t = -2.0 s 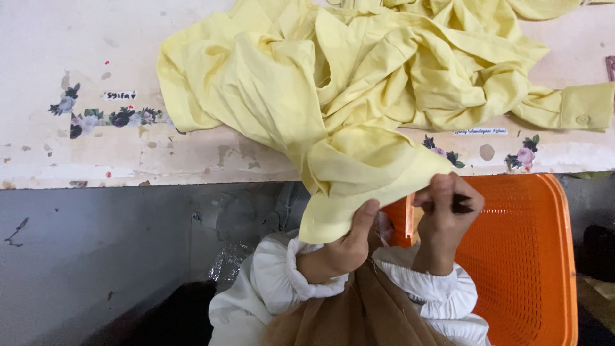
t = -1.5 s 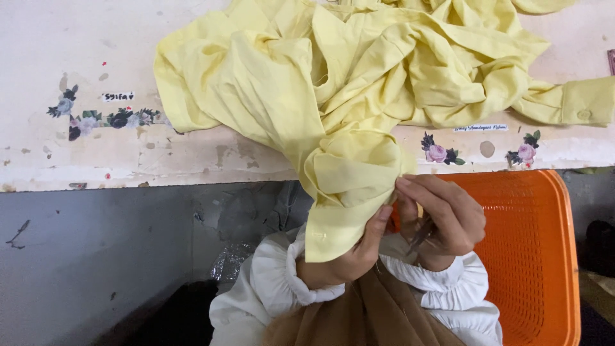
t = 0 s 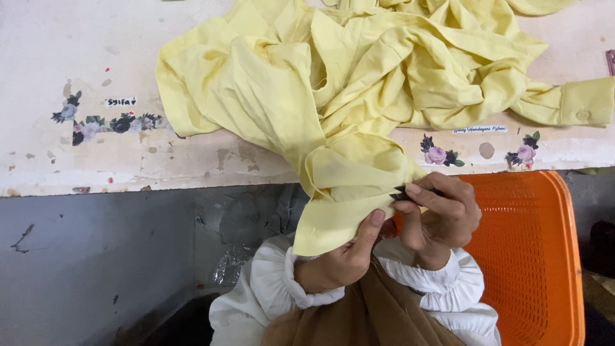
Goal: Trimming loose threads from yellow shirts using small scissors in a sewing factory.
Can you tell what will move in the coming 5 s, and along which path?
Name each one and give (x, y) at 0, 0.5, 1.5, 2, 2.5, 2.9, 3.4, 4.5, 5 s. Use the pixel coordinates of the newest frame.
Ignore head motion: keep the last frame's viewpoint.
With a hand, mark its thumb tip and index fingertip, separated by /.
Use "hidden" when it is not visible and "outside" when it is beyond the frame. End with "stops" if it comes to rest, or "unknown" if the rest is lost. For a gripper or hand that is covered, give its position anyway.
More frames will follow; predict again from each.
small black thread snips: (408, 193) (414, 195) (454, 176) (463, 181) (473, 172) (451, 214) (452, 225) (443, 222) (438, 203)
left hand: (382, 219)/(383, 192) (332, 221)/(310, 191) (353, 208)/(345, 176) (354, 219)/(347, 178) (314, 156)/(325, 149) (389, 208)/(396, 151) (357, 160)/(358, 157) (356, 171)/(362, 156) (382, 186)/(388, 170)
right hand: (401, 189)/(413, 193) (424, 180)/(388, 181) (450, 167)/(412, 147) (490, 201)/(455, 170) (455, 144)/(453, 146) (410, 177)/(407, 188) (410, 211)/(435, 187) (397, 204)/(400, 201) (394, 175)/(403, 178)

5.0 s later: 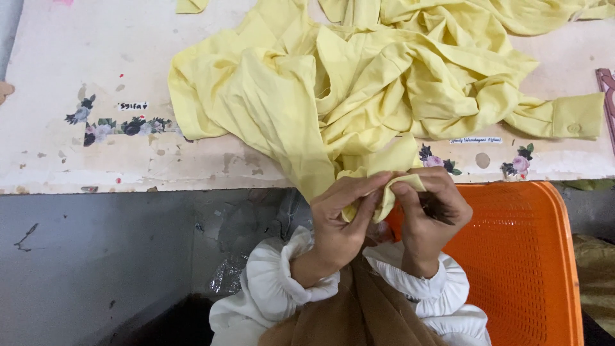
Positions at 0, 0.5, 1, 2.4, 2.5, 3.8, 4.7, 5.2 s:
yellow shirt: (346, 96) (347, 97) (351, 93) (356, 94) (353, 97) (343, 102) (354, 100) (327, 96)
small black thread snips: (434, 207) (425, 206) (415, 214) (489, 121) (479, 123) (470, 164) (610, 155) outside
left hand: (382, 189)/(387, 173) (389, 202)/(374, 185) (375, 200)/(362, 202) (320, 129)/(321, 121) (326, 132)/(320, 121) (333, 120)/(342, 125) (303, 175)/(321, 139) (170, 56)/(124, 18)
right hand: (393, 179)/(401, 182) (392, 181)/(394, 188) (390, 190)/(387, 196) (478, 102)/(501, 104) (476, 106)/(484, 114) (447, 149)/(438, 155) (592, 123)/(564, 120) outside

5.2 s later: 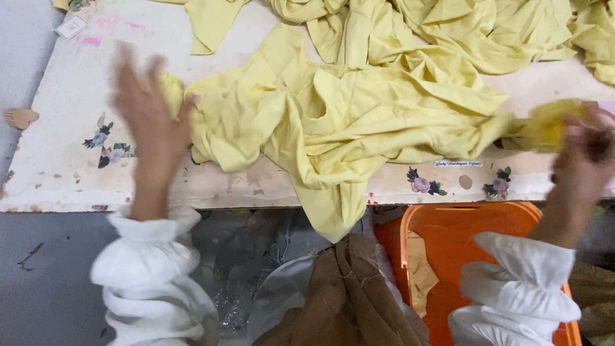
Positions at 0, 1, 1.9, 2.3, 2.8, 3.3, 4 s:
yellow shirt: (322, 125) (336, 118) (337, 91) (336, 92) (346, 105) (342, 108) (344, 110)
small black thread snips: (598, 144) (387, 86) (453, 148) (427, 174) (406, 203) (418, 234) (380, 193)
left hand: (189, 88)/(154, 59) (326, 123)/(326, 113) (306, 141)/(304, 145) (362, 221)/(364, 148) (353, 188)/(362, 184) (344, 195)/(355, 204) (340, 194)/(349, 209)
right hand: (576, 125)/(578, 120) (364, 99)/(372, 78) (408, 145)/(412, 144) (394, 166)/(392, 168) (370, 190)/(382, 174) (393, 241)/(387, 220) (378, 192)/(384, 188)

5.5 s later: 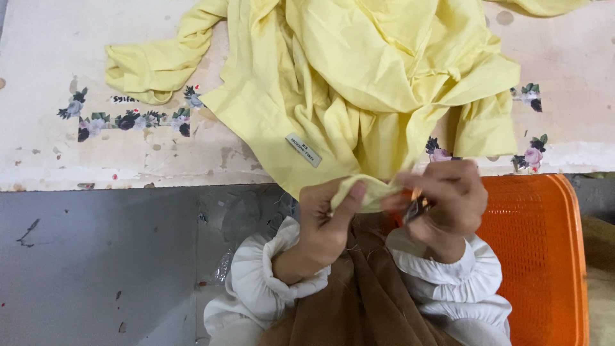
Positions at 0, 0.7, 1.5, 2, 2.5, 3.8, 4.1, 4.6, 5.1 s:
yellow shirt: (357, 82) (357, 82) (357, 83) (363, 77) (366, 78) (364, 69) (366, 70) (377, 71) (379, 74)
small black thread snips: (417, 209) (399, 186) (473, 173) (483, 188) (456, 194) (472, 126) (594, 102) (452, 190) (449, 186)
left hand: (354, 185)/(363, 200) (362, 182)/(357, 210) (368, 171)/(369, 163) (360, 177)/(376, 160) (394, 174)/(390, 166) (404, 181)/(400, 149) (337, 140)/(346, 118) (363, 136)/(366, 158) (356, 153)/(369, 165)
right hand: (392, 193)/(408, 178) (397, 188)/(408, 181) (429, 153)/(438, 162) (444, 170)/(459, 130) (412, 164)/(420, 162) (429, 125)/(440, 131) (572, 64)/(566, 99) (409, 151)/(414, 151) (421, 206)/(426, 159)

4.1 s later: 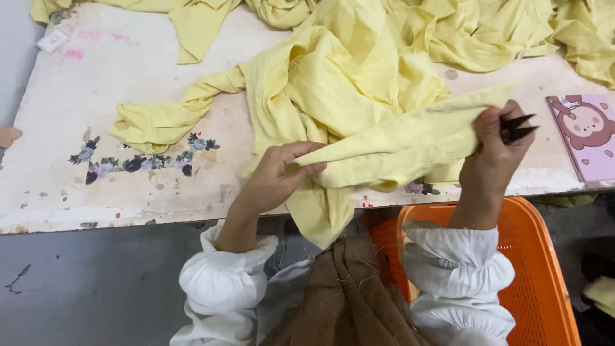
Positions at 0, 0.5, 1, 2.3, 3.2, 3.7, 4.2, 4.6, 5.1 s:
yellow shirt: (346, 111) (353, 109) (355, 112) (360, 122) (359, 115) stops
small black thread snips: (514, 128) (420, 197) (418, 195) (398, 196) (439, 217) (419, 213) (404, 198) (404, 197) (391, 196)
left hand: (327, 164)/(332, 148) (346, 158)/(351, 176) (341, 171)/(353, 182) (357, 190)/(360, 195) (356, 184)/(359, 195) (365, 193)/(359, 204) (361, 189)/(351, 207) stops
right hand: (493, 102)/(496, 127) (384, 169)/(388, 169) (398, 212)/(398, 176) (383, 197)/(392, 182) (413, 212)/(407, 214) (391, 206)/(391, 201) (394, 194)/(398, 186) (393, 196)/(397, 186) (389, 195)/(392, 189)

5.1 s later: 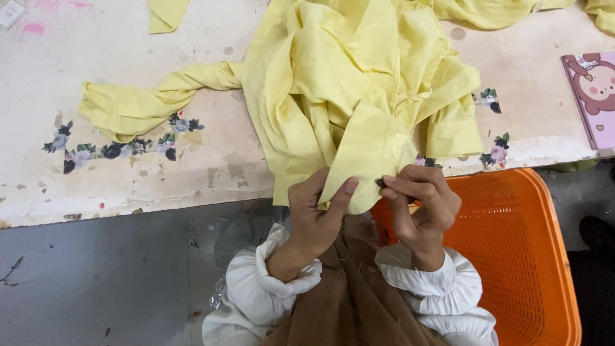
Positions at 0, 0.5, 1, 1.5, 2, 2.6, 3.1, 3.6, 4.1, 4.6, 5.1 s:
yellow shirt: (351, 94) (352, 94) (351, 97) (342, 113) (345, 107) (351, 108) stops
small black thread snips: (387, 184) (439, 221) (446, 222) (401, 240) (411, 204) (396, 222) (420, 231) (385, 198) (376, 192) (398, 229) (387, 223)
left hand: (353, 181)/(345, 196) (358, 175)/(354, 181) (340, 169)/(335, 187) (327, 165)/(340, 190) (327, 174)/(328, 173) (343, 175)/(337, 190) (348, 179)/(338, 197) (352, 179)/(342, 195) (351, 177)/(341, 193) (342, 168)/(337, 187) (354, 173)/(346, 189)
right hand: (385, 183)/(388, 176) (415, 210)/(409, 208) (420, 209)/(404, 212) (366, 220)/(364, 230) (383, 175)/(383, 176) (371, 193)/(367, 199) (380, 220)/(379, 214) (377, 200)/(378, 190) (370, 192)/(374, 184) (384, 211)/(377, 219) (371, 194)/(367, 190)

